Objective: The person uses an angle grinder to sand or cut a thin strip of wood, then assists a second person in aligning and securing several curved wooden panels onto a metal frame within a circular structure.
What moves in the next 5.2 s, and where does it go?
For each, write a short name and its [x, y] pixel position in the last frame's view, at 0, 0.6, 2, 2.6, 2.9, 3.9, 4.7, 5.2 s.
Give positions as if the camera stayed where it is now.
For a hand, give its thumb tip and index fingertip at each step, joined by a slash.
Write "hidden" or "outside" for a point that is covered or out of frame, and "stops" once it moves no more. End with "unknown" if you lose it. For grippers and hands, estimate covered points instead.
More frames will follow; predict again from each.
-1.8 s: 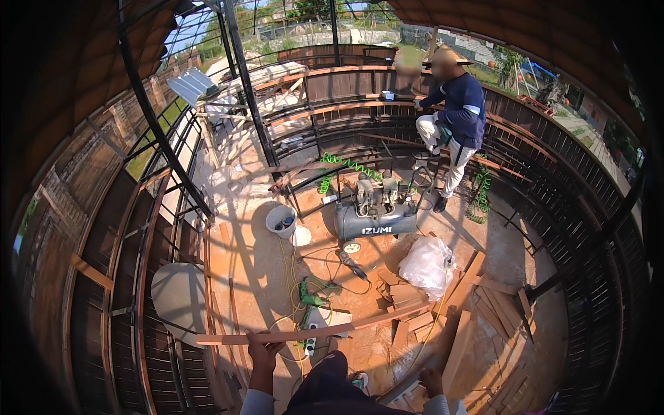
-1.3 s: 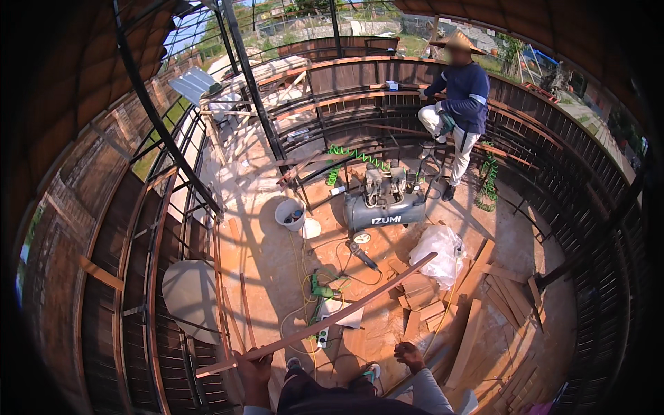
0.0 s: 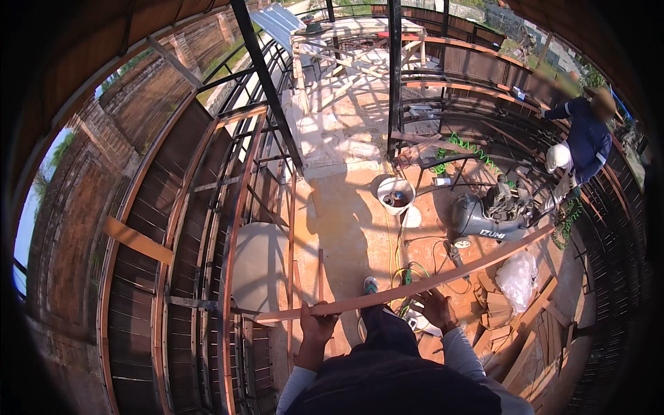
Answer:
long thin wooden strip: [425, 284] [453, 208] [470, 101] [475, 92] [472, 91] [448, 85] [441, 87] [443, 87]
left hand: [297, 303]/[320, 305] [340, 202]/[360, 213] [387, 73]/[376, 75] [374, 36]/[361, 37] [374, 37]/[361, 37] [384, 33]/[374, 31] [367, 38]/[363, 32] [368, 34]/[357, 34]
right hand: [448, 296]/[421, 280] [450, 196]/[442, 195] [486, 95]/[482, 97] [476, 88]/[474, 90] [477, 88]/[472, 89] [455, 82]/[454, 83] [443, 83]/[438, 85] [443, 84]/[438, 87]

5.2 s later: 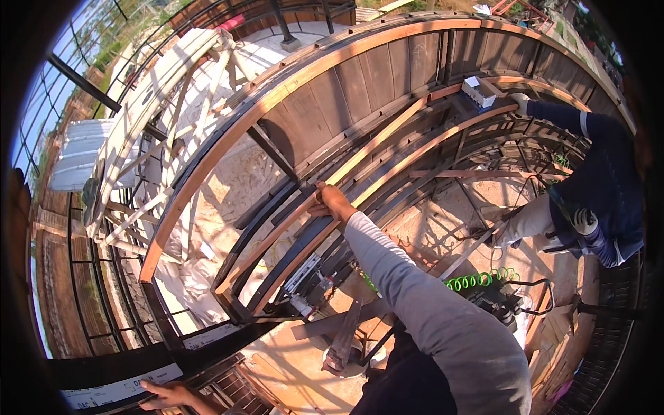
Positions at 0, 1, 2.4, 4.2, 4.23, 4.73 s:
left hand: [139, 379]/[136, 390] [140, 382]/[135, 388] [143, 379]/[138, 397] [280, 239]/[252, 220] stops
right hand: [319, 180]/[313, 196] [322, 170]/[319, 182] [317, 178]/[315, 188] [338, 176]/[346, 159] [338, 174]/[345, 156] [339, 177]/[345, 163]

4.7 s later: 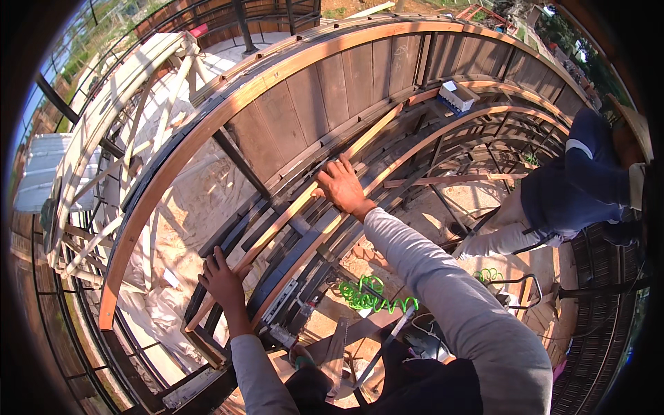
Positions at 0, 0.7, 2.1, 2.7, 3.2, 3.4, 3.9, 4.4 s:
long thin wooden strip: [307, 195] [288, 203] [280, 208] [285, 207] [282, 207] [281, 203] [289, 196] [289, 195]
left hand: [249, 268]/[215, 248] [252, 258]/[222, 254] [253, 250]/[230, 254] [255, 253]/[228, 252] [254, 249]/[231, 253] [249, 254]/[226, 259] stops
right hand: [314, 193]/[321, 177] [297, 198]/[295, 174] [303, 192]/[308, 168] [305, 195]/[304, 170] [302, 193]/[307, 171] [297, 196]/[301, 174] [293, 199]/[299, 179] [289, 199]/[296, 180]

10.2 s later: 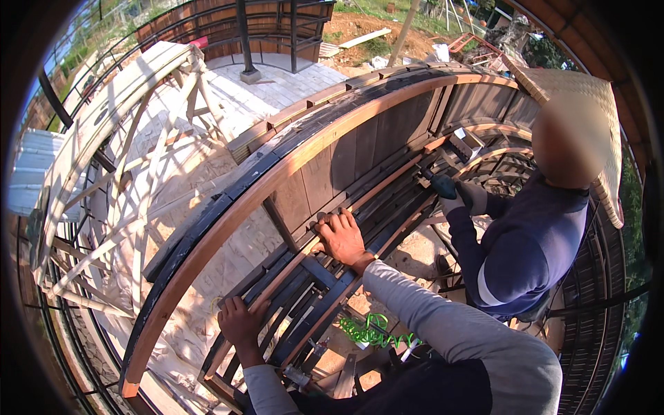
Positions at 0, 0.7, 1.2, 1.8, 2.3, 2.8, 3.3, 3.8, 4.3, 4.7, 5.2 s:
long thin wooden strip: [307, 249] [307, 247] [305, 252] [295, 262] [306, 250] [302, 246] [298, 252] [302, 253] stops
left hand: [266, 303]/[241, 307] [266, 304]/[241, 306] [266, 303]/[241, 306] [270, 298]/[245, 297] [269, 298]/[243, 297] [263, 300]/[236, 300] [262, 302]/[234, 302] [272, 298]/[243, 296] stops
right hand: [315, 247]/[319, 226] [315, 246]/[317, 226] [314, 247]/[318, 224] [299, 317]/[300, 290] [298, 317]/[306, 302] [293, 320]/[301, 304] [293, 322]/[299, 305] [299, 316]/[304, 300] stops

